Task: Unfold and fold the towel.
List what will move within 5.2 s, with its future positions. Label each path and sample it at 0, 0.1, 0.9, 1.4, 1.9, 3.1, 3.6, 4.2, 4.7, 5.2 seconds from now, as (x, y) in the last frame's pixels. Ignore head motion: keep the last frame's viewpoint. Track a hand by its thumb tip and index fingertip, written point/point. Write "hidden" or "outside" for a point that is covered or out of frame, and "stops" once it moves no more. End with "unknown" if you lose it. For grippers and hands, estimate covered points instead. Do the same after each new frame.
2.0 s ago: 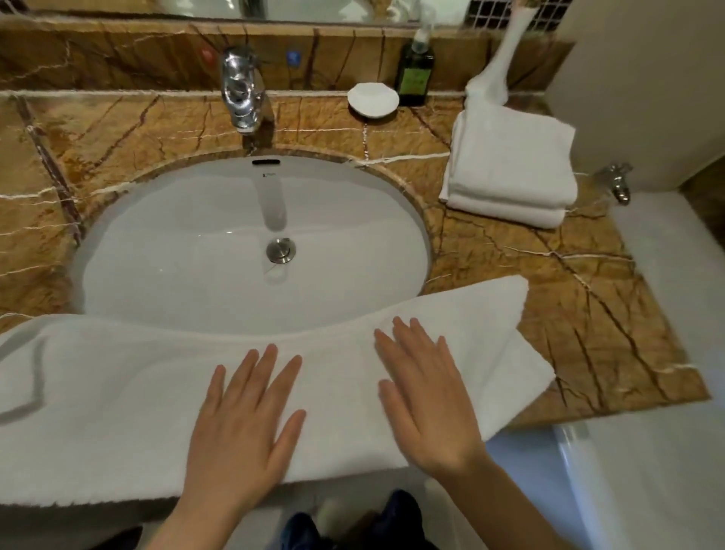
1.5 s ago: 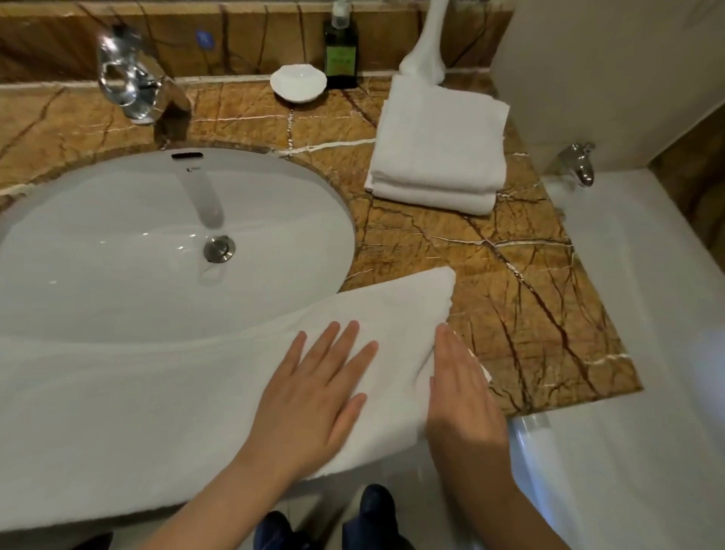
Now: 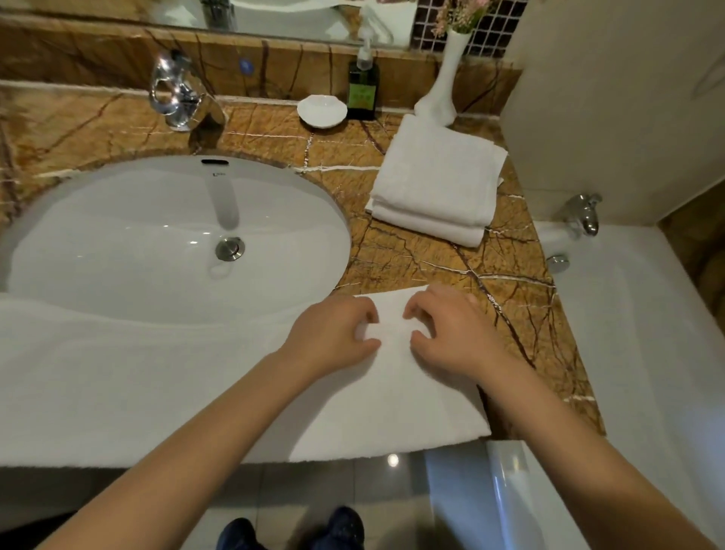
white terry hand towel: (187, 391) (189, 392) (195, 388) (197, 388) (200, 389) (259, 395) (242, 384) (136, 385) (131, 395) (124, 393)
left hand: (377, 335)/(375, 316) (376, 329)/(369, 320) (360, 298)/(350, 303) (351, 304)/(328, 311) (382, 372)/(376, 339) (232, 399)/(234, 354) outside outside outside outside
right hand: (411, 331)/(407, 315) (413, 333)/(414, 321) (405, 306)/(411, 301) (402, 296)/(432, 285) (395, 334)/(394, 296) (387, 378)/(386, 330) (52, 354)/(24, 337) outside outside/(1, 300) outside/(13, 310)

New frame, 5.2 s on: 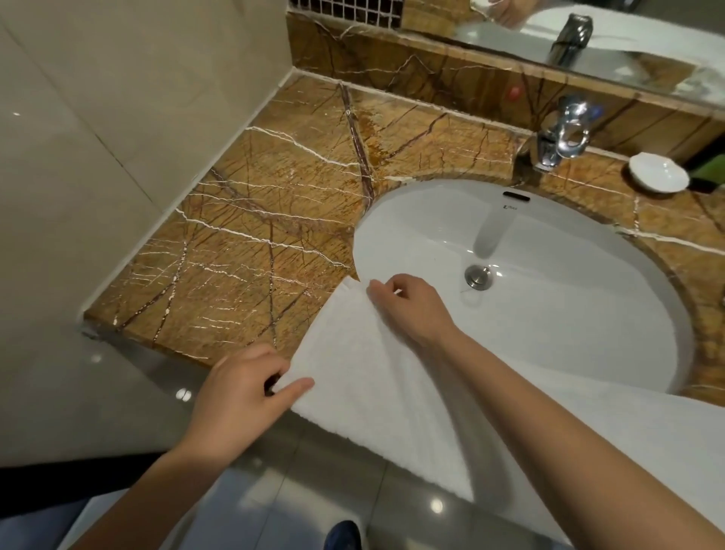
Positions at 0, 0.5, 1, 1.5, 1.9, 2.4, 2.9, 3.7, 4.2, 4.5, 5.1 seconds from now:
white terry hand towel: (555, 448) (558, 446) (557, 445) (540, 425) (516, 421) (511, 413) (514, 418) (515, 414) (532, 432) (544, 433) (565, 436)
left hand: (310, 377)/(275, 395) (293, 371)/(294, 377) (315, 352)/(311, 332) (403, 364)/(406, 319) (419, 335)/(418, 322) (462, 323)/(447, 327) (447, 324)/(434, 334) outside/(723, 534) (723, 504)/outside outside (724, 417)/(700, 399)
right hand: (372, 280)/(387, 304) (460, 329)/(472, 340) (465, 358)/(477, 364) (488, 340)/(504, 349) (528, 371)/(549, 381) (578, 362)/(591, 367) (622, 377)/(658, 403) (668, 388)/(705, 407) outside outside outside

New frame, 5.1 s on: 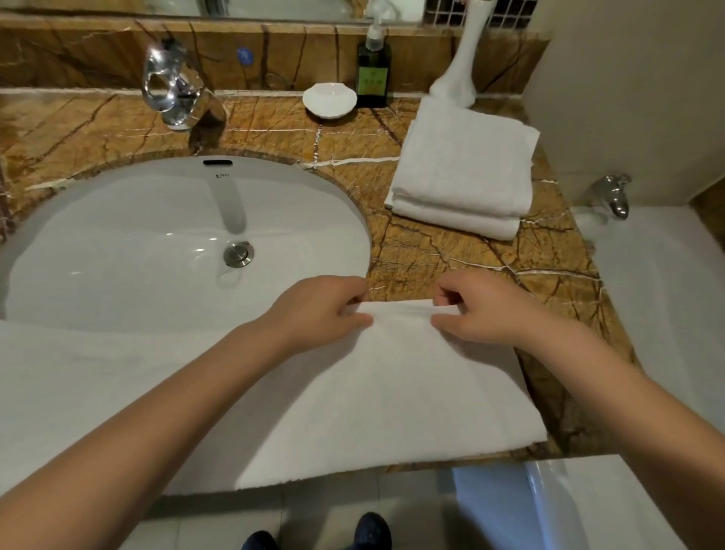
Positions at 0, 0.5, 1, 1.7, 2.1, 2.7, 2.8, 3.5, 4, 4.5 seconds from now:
white terry hand towel: (198, 403) (198, 408) (199, 409) (209, 412) (227, 415) (230, 413) (234, 413) (234, 404) (269, 397) (304, 411)
left hand: (368, 316)/(357, 306) (374, 313)/(360, 304) (378, 313)/(421, 297) (412, 311)/(450, 288) (407, 314)/(443, 288) (437, 306)/(461, 281) (428, 299)/(430, 280) (350, 314)/(329, 317) (295, 335)/(251, 333) (334, 334)/(305, 353)
right hand: (434, 317)/(449, 311) (433, 310)/(459, 308) (426, 296)/(457, 290) (463, 298)/(482, 290) (502, 407)/(493, 391) (536, 384)/(549, 363) (513, 335)/(523, 310) (399, 297)/(400, 298) (422, 319)/(452, 311) (429, 321)/(415, 302)

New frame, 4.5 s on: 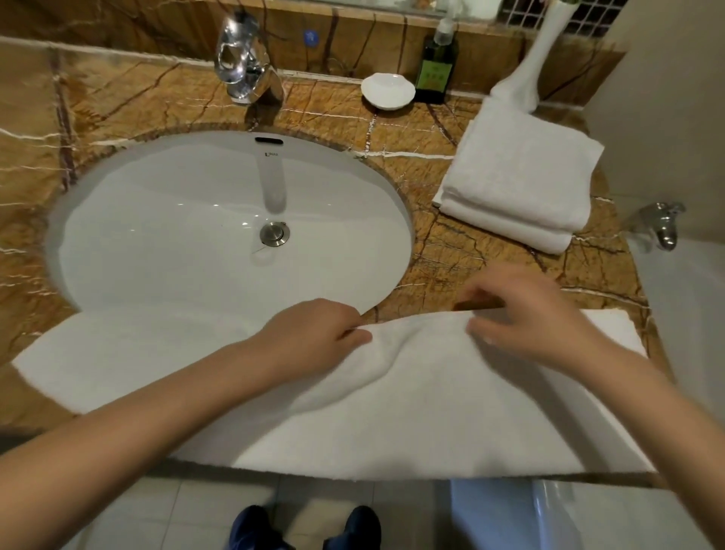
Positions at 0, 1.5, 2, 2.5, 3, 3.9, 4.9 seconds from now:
white terry hand towel: (334, 395) (358, 394) (349, 396) (340, 392) (340, 399) (343, 395) (319, 396)
left hand: (371, 323)/(342, 338) (154, 406)/(165, 353) (311, 338)/(312, 323) (313, 317)/(291, 324) (314, 321)/(275, 335) (348, 383)/(354, 339) (232, 382)/(238, 327)
right hand: (469, 324)/(457, 303) (427, 348)/(426, 331) (426, 332)/(428, 327) (421, 322)/(438, 321) (452, 329)/(452, 319) (476, 354)/(475, 312) (301, 376)/(320, 315)

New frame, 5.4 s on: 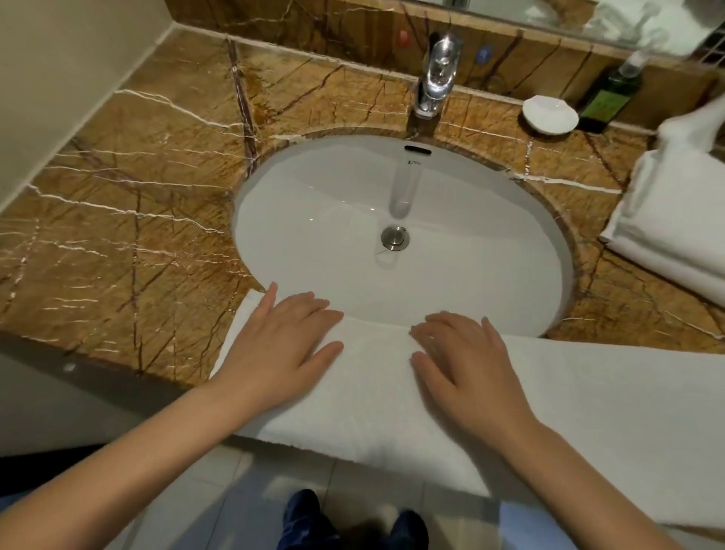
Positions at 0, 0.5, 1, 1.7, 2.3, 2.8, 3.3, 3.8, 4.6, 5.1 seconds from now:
white terry hand towel: (493, 408) (494, 409) (496, 409) (465, 401) (427, 382) (417, 383) (414, 386) (426, 371) (455, 388) (390, 344)
left hand: (341, 339)/(344, 309) (361, 334)/(366, 319) (356, 324)/(353, 318) (335, 367)/(346, 328) (302, 340)/(303, 293) (385, 360)/(389, 310) (406, 375)/(401, 333) (285, 352)/(261, 372) (372, 403)/(366, 421) (294, 389)/(287, 385)
right hand: (419, 350)/(411, 327) (419, 329)/(430, 332) (443, 321)/(454, 329) (394, 377)/(405, 331) (531, 410)/(549, 353) (499, 392)/(533, 340) (431, 385)/(449, 336) (394, 292)/(389, 278) (402, 326)/(422, 288) (369, 258)/(367, 254)

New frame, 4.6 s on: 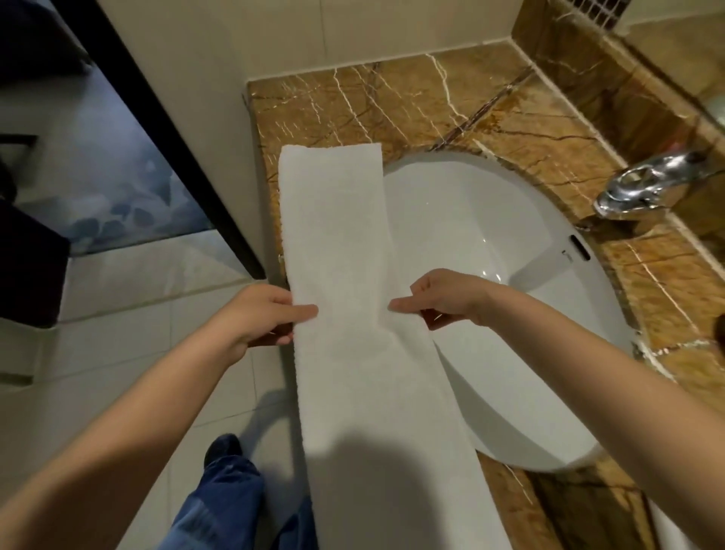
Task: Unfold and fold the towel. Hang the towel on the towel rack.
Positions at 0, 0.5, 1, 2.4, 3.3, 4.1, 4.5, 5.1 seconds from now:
white terry hand towel: (368, 380) (350, 273) (315, 52) hidden hidden hidden hidden hidden
left hand: (317, 311)/(306, 321) (280, 218)/(280, 214) outside unknown
right hand: (389, 307)/(428, 300) (399, 219)/(408, 225) outside unknown

